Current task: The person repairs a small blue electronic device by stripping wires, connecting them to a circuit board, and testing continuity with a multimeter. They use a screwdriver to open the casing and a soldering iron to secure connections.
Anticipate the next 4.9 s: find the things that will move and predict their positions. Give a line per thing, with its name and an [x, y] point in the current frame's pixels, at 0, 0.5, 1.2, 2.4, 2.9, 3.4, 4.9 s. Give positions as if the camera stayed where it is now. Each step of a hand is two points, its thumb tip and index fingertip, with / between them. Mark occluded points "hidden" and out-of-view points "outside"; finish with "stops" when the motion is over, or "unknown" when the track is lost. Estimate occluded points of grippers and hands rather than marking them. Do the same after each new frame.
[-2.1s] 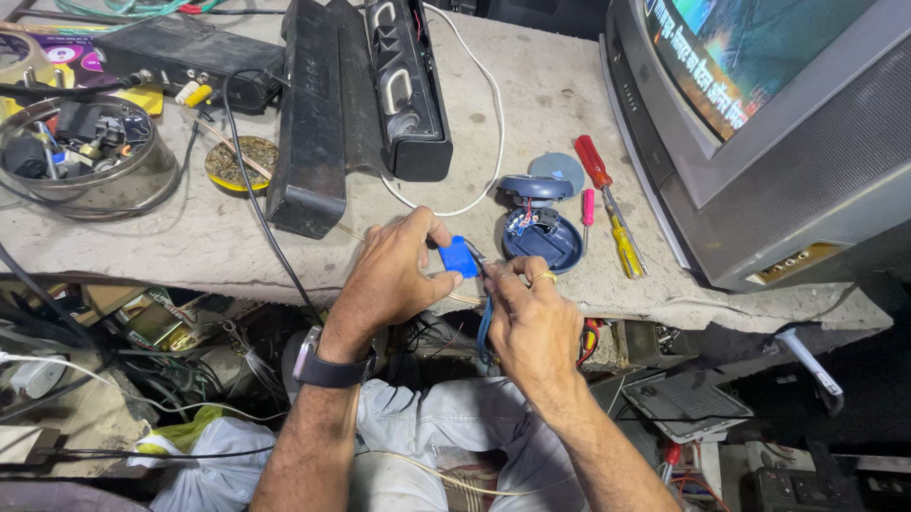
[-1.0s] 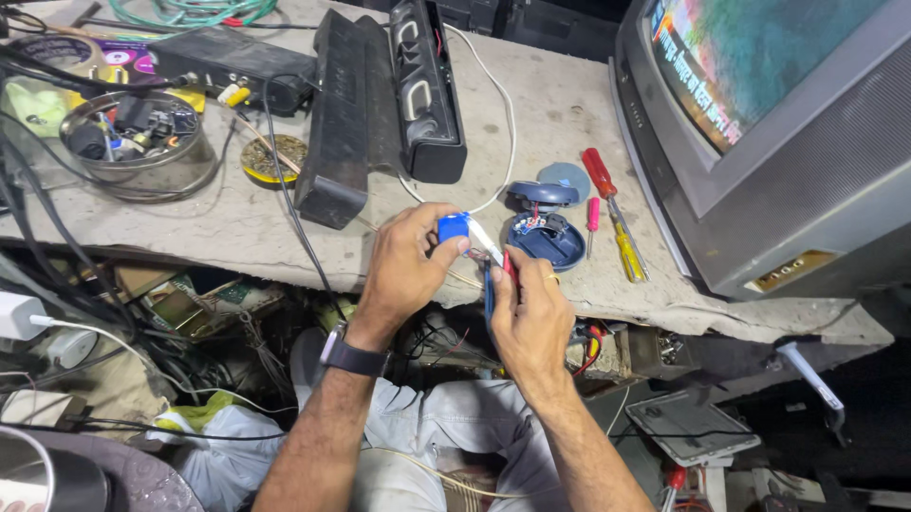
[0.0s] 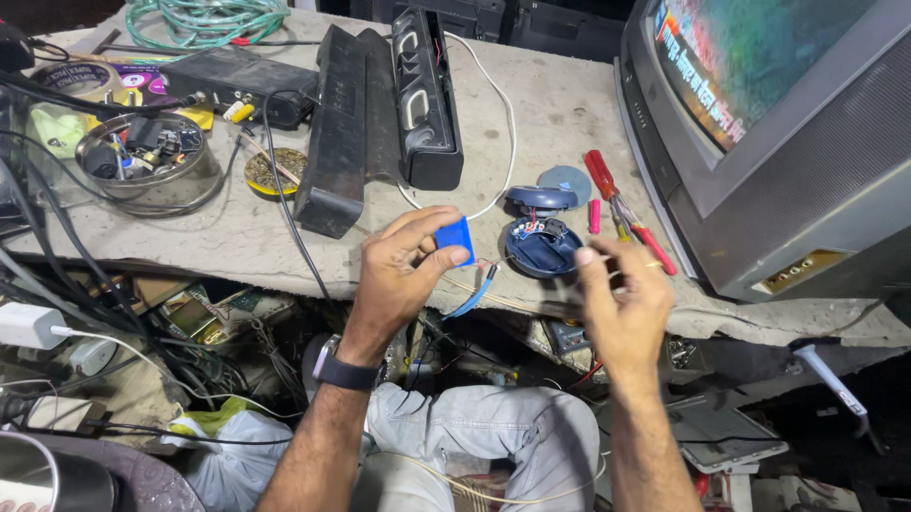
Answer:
small flat silver battery with wires: [454, 240] [497, 287] [507, 278] [566, 265] [582, 272] [497, 322] [483, 269]
blue battery wrapper sleeve: [454, 240] [500, 284] [507, 278] [566, 265] [582, 272] [497, 322] [485, 269]
small flat blue pad: hidden [481, 295] [479, 272] [553, 158] [578, 229] stops
left hand: [464, 253]/[458, 217] [513, 329]/[480, 297] [498, 276]/[494, 246] [549, 152]/[571, 143] [555, 210]/[560, 194] [499, 330]/[499, 315] [462, 271]/[463, 257]
right hand: [585, 256]/[591, 244] [520, 282]/[508, 278] [520, 270]/[508, 266] [577, 271]/[567, 262] [593, 281]/[585, 270] [514, 349]/[527, 326] [498, 288]/[501, 268]

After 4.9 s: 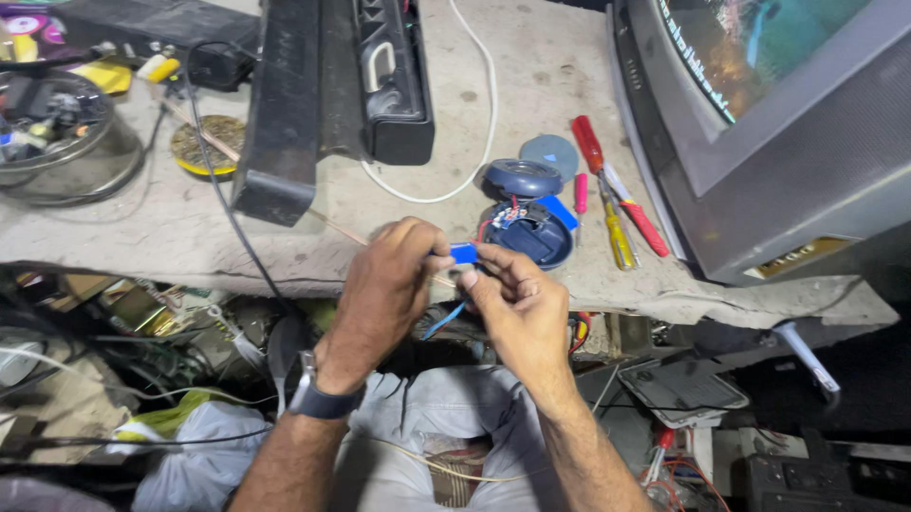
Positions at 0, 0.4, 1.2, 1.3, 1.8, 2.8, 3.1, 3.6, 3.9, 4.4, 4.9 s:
red-handled wire cutter: [635, 210] [622, 194] [628, 211] [651, 196] [621, 179] [508, 177] [509, 179] [516, 173] [510, 167] stops
left hand: [438, 259]/[439, 245] [437, 251]/[439, 237] [429, 253]/[438, 240] [446, 252]/[441, 241] [465, 247]/[453, 244] [462, 246]/[454, 243] [443, 246]/[455, 240] [437, 247]/[454, 238] [433, 249]/[448, 237] stops
right hand: [477, 274]/[480, 251] [629, 200]/[639, 196] [635, 228]/[648, 221] [652, 205]/[667, 200] [619, 169]/[631, 159] [485, 178]/[517, 175] [483, 176]/[528, 172] [496, 158]/[537, 160] [495, 151]/[537, 150] [504, 147]/[545, 140] [504, 142]/[532, 145]

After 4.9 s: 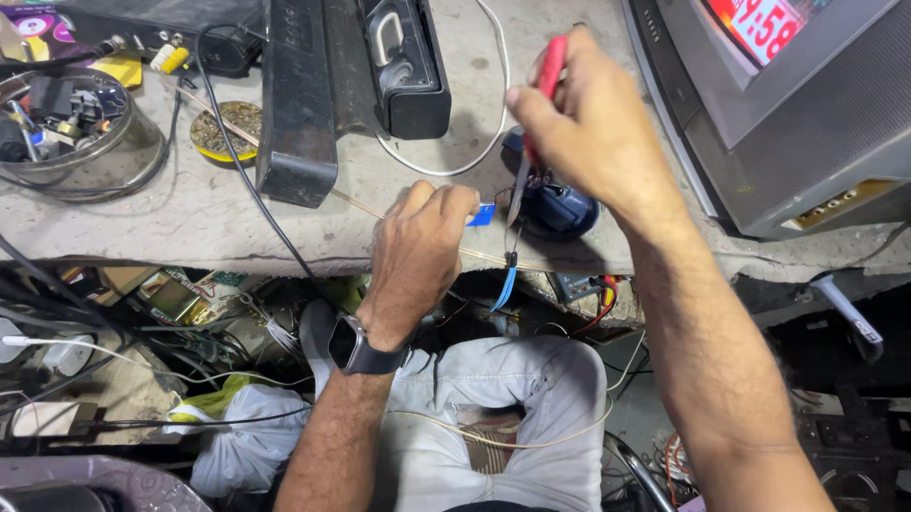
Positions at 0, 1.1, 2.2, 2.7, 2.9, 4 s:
small flat silver battery with wires: [480, 215] [468, 215] [484, 214] [463, 214] [458, 217] [447, 194]
blue battery wrapper sleeve: [481, 215] [470, 218] [488, 213] [466, 215] [461, 219] [470, 194]
red-handled wire cutter: [535, 128] [626, 181] stops
left hand: [450, 221]/[469, 204] [456, 213]/[465, 201] [486, 216]/[479, 202] [453, 215]/[453, 215] [448, 211]/[449, 209] [459, 203]/[426, 198]
right hand: [522, 107]/[551, 108] [475, 211]/[472, 195] [493, 191]/[498, 185] [460, 192]/[463, 185] [449, 188]/[459, 189] [451, 165]/[465, 175]

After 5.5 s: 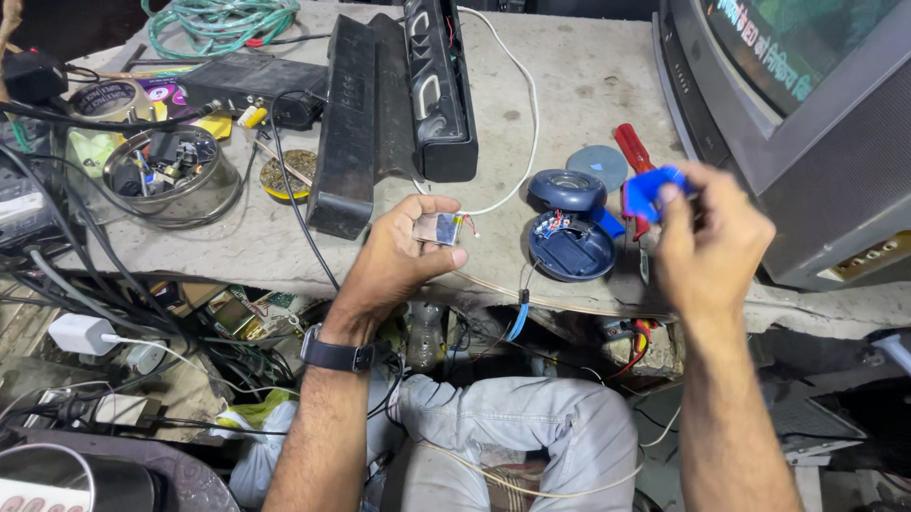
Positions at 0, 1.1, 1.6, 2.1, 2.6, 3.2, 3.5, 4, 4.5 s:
small flat silver battery with wires: [437, 228] [485, 236] [494, 239] [501, 247] [509, 250] [508, 257] [509, 261] [513, 270] [508, 264]
blue battery wrapper sleeve: [653, 192] [691, 169] stops
left hand: [463, 258]/[459, 211] [482, 252]/[498, 225] [480, 246]/[486, 225] [495, 252]/[495, 241] [499, 255]/[499, 247] [489, 261]/[495, 245] [488, 264]/[498, 248] [504, 289]/[504, 258] [498, 274]/[502, 250]
right hand: [668, 180]/[675, 160] [540, 232]/[542, 219] [547, 271]/[559, 261] [529, 296]/[539, 291] [515, 279]/[535, 254] [524, 286]/[532, 281] [529, 304]/[523, 295] [525, 329]/[529, 309] [541, 375]/[543, 366]

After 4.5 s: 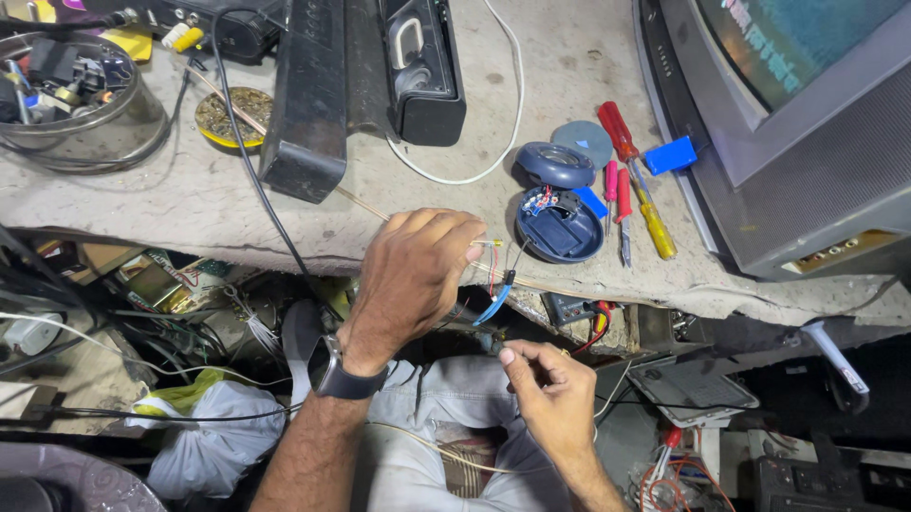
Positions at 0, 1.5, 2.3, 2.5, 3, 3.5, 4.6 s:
grey multimeter with yellow dial and leads: [568, 309] [568, 309] [568, 309] [568, 309] [584, 317] [580, 338] hidden
left hand: [475, 252]/[480, 226] [453, 296]/[471, 237] [414, 353]/[410, 340] [483, 395]/[484, 384] [523, 404]/[529, 400] [490, 347]/[504, 351] [642, 376]/[640, 378]
right hand: [506, 355]/[507, 346] [490, 408]/[489, 401] [585, 316]/[598, 299] [590, 304]/[596, 292] [624, 312]/[627, 309] [616, 353]/[616, 340] outside

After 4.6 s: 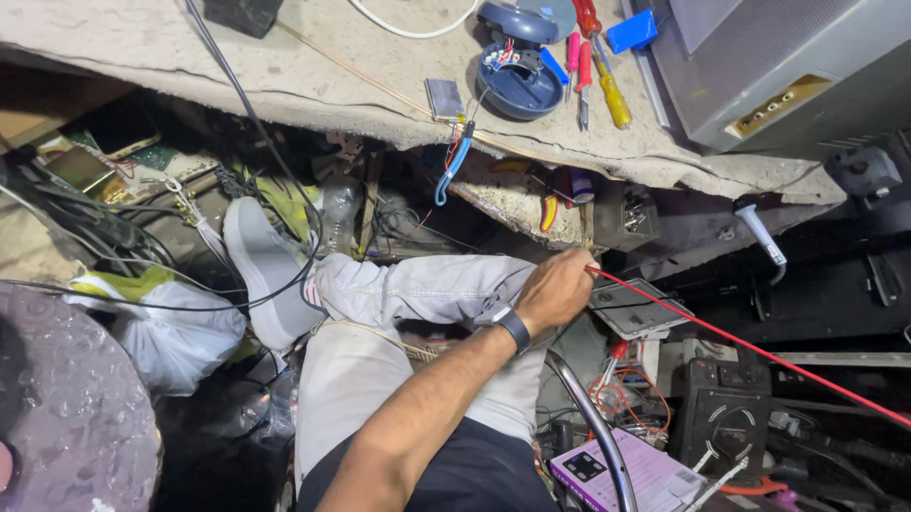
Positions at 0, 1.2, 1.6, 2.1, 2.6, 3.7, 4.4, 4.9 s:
grey multimeter with yellow dial and leads: hidden [476, 330] [481, 333] [481, 335] [473, 343] [463, 354] [459, 357] [459, 362]
left hand: [594, 262]/[592, 264] [476, 392]/[496, 333] [468, 385]/[494, 327] [465, 363]/[488, 325] [451, 344]/[472, 315] [445, 349]/[458, 317] [450, 396]/[461, 331] [450, 396]/[458, 331]
right hand: [865, 457]/[875, 437] [496, 360]/[504, 344] [493, 362]/[499, 346] [492, 363]/[495, 350] [503, 335]/[526, 283] [472, 353]/[482, 308] [465, 357]/[476, 312] [464, 357]/[470, 323]

